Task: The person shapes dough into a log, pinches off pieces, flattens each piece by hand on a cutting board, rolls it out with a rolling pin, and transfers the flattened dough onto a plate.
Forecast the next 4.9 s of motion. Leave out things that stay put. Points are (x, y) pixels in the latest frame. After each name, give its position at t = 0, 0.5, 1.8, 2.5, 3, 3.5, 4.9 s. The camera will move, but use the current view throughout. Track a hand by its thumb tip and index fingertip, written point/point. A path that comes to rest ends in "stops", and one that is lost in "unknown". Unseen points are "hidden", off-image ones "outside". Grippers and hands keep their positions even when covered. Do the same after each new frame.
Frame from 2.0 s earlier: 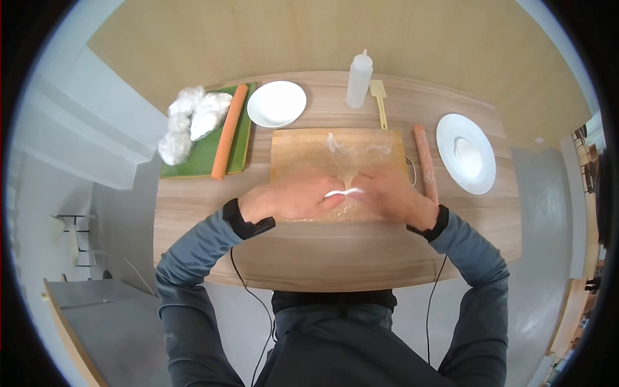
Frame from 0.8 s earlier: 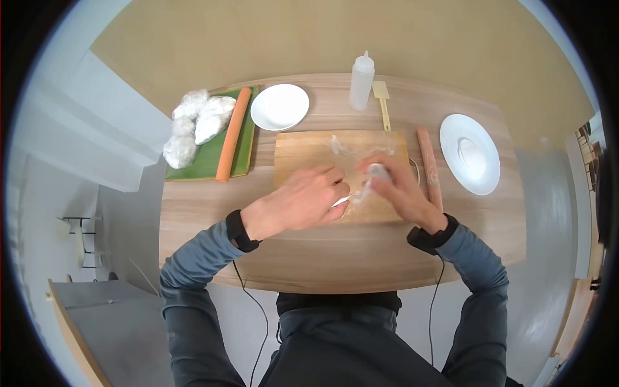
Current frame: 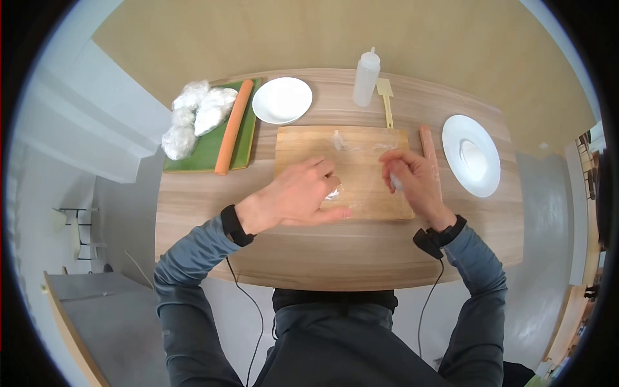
white dough piece: (396, 181) (399, 173) hidden (368, 173) hidden hidden hidden
white dough piece: (333, 194) (294, 96) (285, 103) stops
left hand: (338, 197)/(326, 187) (305, 95)/(287, 98) (307, 170)/(310, 143) stops
right hand: (399, 153)/(387, 156) (388, 167)/(389, 167) (320, 199)/(321, 147) (358, 185)/(353, 165) (324, 206)/(321, 158) (332, 201)/(333, 161) (335, 217)/(336, 163)

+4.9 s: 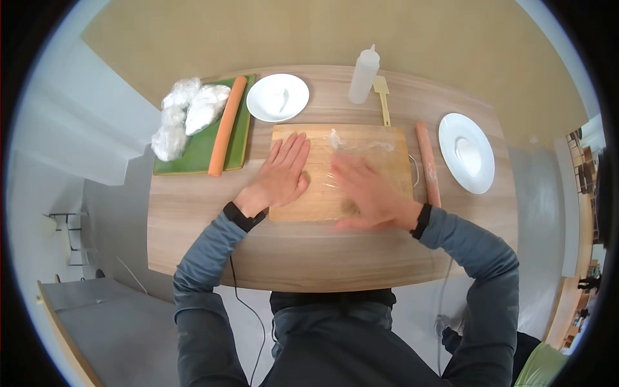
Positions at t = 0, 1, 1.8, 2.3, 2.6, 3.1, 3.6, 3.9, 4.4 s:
plastic-wrapped rolling pin: (428, 164) (428, 164) (428, 164) (428, 164) (432, 172) (437, 153) (349, 184) (350, 188) (350, 170)
right hand: (336, 218)/(337, 163) (342, 211)/(344, 159) (323, 206)/(323, 153) (342, 181)/(345, 135) (421, 181)/(430, 153) (450, 190)/(452, 172) (394, 193)/(382, 177) (395, 194)/(381, 176) (377, 172)/(383, 137)

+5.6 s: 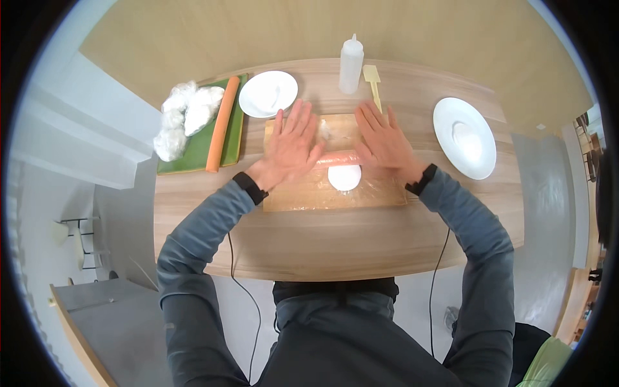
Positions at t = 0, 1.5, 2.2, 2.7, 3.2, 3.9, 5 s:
plastic-wrapped rolling pin: (339, 158) (342, 181) (346, 193) (344, 164) (342, 160) (342, 182) (342, 157)
left hand: (320, 145)/(312, 116) (319, 202)/(312, 152) (320, 223)/(316, 171) (324, 165)/(310, 123) (323, 150)/(311, 117) (324, 194)/(321, 150) (325, 147)/(311, 111)
right hand: (360, 145)/(363, 111) (379, 198)/(382, 157) (384, 222)/(385, 177) (370, 159)/(378, 122) (363, 154)/(372, 117) (368, 202)/(376, 157) (357, 145)/(371, 111)

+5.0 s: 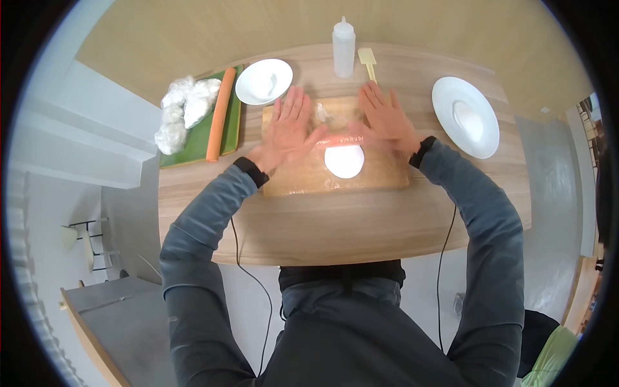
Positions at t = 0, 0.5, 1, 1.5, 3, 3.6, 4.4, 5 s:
white dough piece: (344, 159) (344, 159) (344, 159) (344, 159) (344, 159) (340, 165) (474, 114) (469, 114)
plastic-wrapped rolling pin: (340, 139) (344, 178) (341, 142) (340, 159) (424, 133) stops
left hand: (323, 130)/(307, 95) (326, 210)/(318, 156) (325, 132)/(306, 97) (325, 171)/(314, 123) (298, 147)/(287, 144) (300, 147)/(289, 143) (298, 147)/(289, 142) (268, 94)/(264, 89)
right hand: (354, 127)/(367, 92) (367, 213)/(377, 156) (352, 135)/(364, 94) (358, 178)/(369, 128) (378, 158)/(361, 133) (353, 166)/(338, 153) (480, 111)/(481, 104) (478, 112)/(479, 94)

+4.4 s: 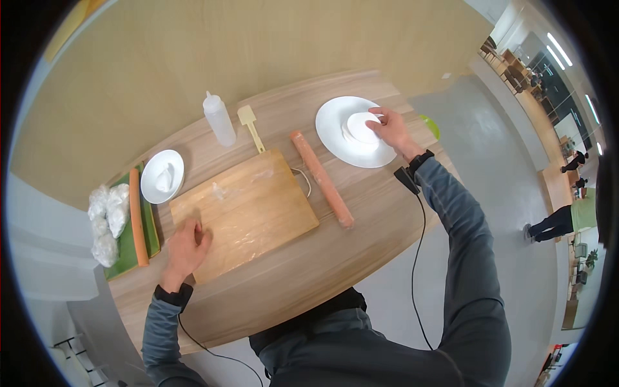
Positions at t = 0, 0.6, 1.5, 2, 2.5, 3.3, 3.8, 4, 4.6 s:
white dough piece: (165, 178) (165, 178) (238, 209) (250, 216) (250, 216) (251, 217) (246, 207) hidden hidden
left hand: (209, 232)/(200, 230) (167, 192)/(163, 188) (229, 219)/(231, 196) (207, 227)/(197, 225) (211, 235)/(200, 225) stops
right hand: (368, 121)/(368, 113) (366, 124)/(361, 106) (222, 231)/(205, 198) (229, 211)/(231, 209) (230, 221)/(221, 201) (244, 247)/(232, 201) (237, 232)/(226, 185) (223, 242)/(211, 196) (236, 224)/(221, 206)

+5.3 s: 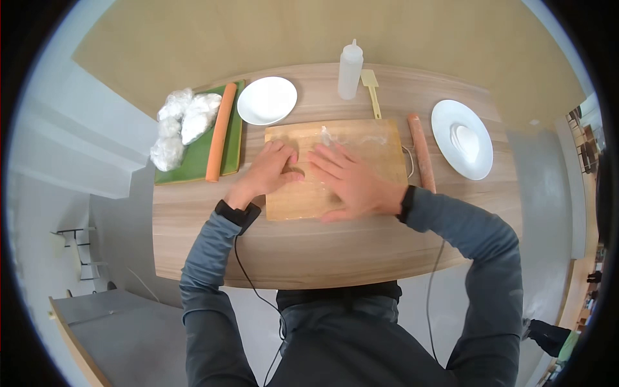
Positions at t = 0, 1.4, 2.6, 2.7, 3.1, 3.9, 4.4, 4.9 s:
plastic-wrapped rolling pin: (423, 155) (423, 155) (423, 155) (423, 155) (423, 160) (347, 184) (345, 166) (345, 174)
left hand: (303, 176)/(293, 163) (302, 177)/(291, 164) (303, 177)/(292, 163) (303, 177)/(292, 163) (300, 174)/(290, 164) (326, 206)/(324, 159) (324, 169)/(317, 131) (324, 180)/(319, 140)
right hand: (325, 212)/(317, 159) (315, 210)/(313, 153) (333, 195)/(331, 145) (348, 172)/(350, 132) (425, 187)/(433, 163) (388, 192)/(374, 173) (372, 162)/(371, 129) (370, 173)/(368, 138)

